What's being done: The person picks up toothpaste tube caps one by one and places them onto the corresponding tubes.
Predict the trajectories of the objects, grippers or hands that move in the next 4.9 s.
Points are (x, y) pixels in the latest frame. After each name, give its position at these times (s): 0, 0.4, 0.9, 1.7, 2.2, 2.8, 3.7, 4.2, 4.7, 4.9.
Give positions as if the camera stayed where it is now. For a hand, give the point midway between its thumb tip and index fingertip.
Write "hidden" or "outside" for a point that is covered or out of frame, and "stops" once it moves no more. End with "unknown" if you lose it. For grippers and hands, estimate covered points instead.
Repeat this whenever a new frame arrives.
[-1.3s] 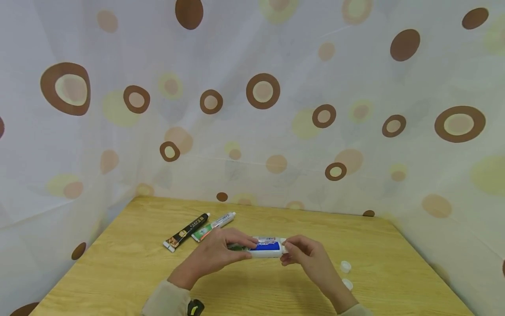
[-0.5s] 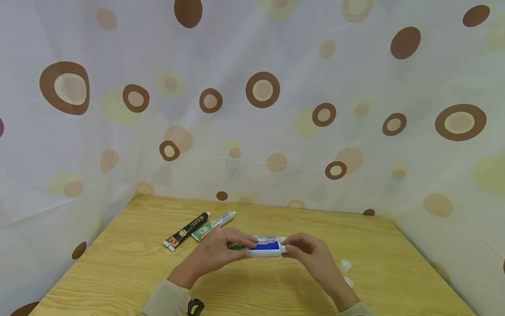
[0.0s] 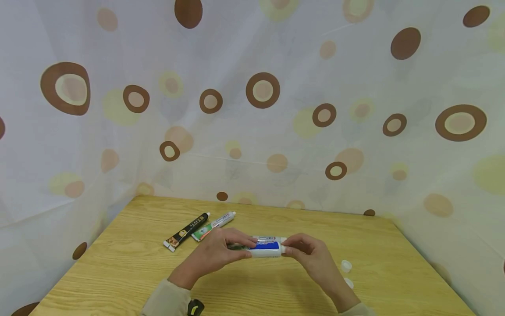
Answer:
blue and green toothpaste tube: (254, 249) (254, 249) (253, 251) (251, 252) (252, 256) (250, 262) (255, 259) stops
small narrow white cap: (284, 249) (284, 250) (284, 253) (283, 254) (284, 257) (281, 263) (286, 260) stops
left hand: (260, 247) (260, 247) (261, 249) (260, 252) (262, 256) (256, 259) (264, 255) (264, 255) (251, 243) (242, 236)
right hand: (288, 243) (287, 243) (288, 246) (285, 249) (286, 251) (285, 256) (288, 254) (288, 253) (290, 251) (298, 248)

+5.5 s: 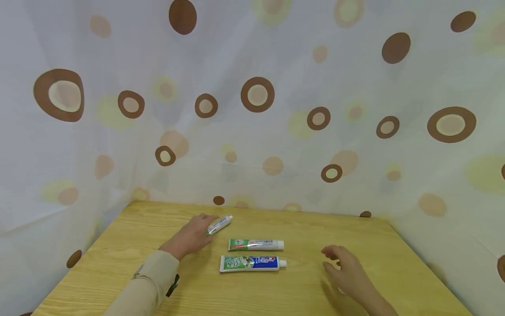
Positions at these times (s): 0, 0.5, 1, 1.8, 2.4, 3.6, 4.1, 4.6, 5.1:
black toothpaste tube: hidden hidden hidden (187, 233) (185, 229) (207, 225) (223, 224) (235, 230) (243, 241)
white toothpaste cap: hidden hidden hidden hidden (341, 278) (330, 262) (320, 255) (307, 249) (291, 248)
left hand: (223, 224) (216, 219) (211, 222) (197, 233) (196, 231) (222, 222) (236, 224) (246, 232) (254, 241)
right hand: (324, 254) (329, 262) (329, 270) (340, 279) (338, 275) (328, 255) (320, 251) (308, 243) (294, 242)

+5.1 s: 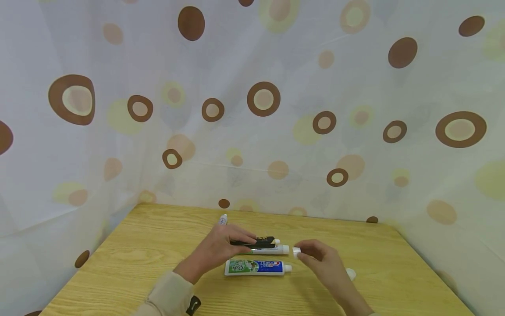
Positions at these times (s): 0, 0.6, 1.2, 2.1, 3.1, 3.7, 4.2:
black toothpaste tube: (249, 243) (255, 255) (254, 259) (255, 259) (256, 259) (256, 260) hidden
white toothpaste cap: (297, 252) (288, 256) (284, 260) stops
left hand: (260, 244) (265, 256) stops
right hand: (299, 246) (293, 250) (289, 253) (291, 252) stops

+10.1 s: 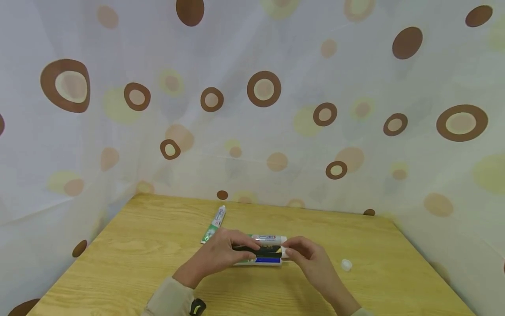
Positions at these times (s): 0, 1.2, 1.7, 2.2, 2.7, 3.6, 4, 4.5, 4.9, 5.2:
black toothpaste tube: (256, 252) (257, 252) (256, 255) (257, 262) (258, 272) (255, 281) stops
white toothpaste cap: (285, 253) (287, 253) (288, 255) (289, 261) (289, 271) (287, 281) (287, 283) stops
left hand: (264, 250) (266, 252) (261, 253) (257, 260) (257, 271) (254, 281) (255, 279) (245, 253) (231, 230) (228, 219)
right hand: (288, 243) (289, 245) (290, 248) (290, 255) (289, 263) (286, 275) (285, 275) (294, 261) (320, 248) (333, 247)

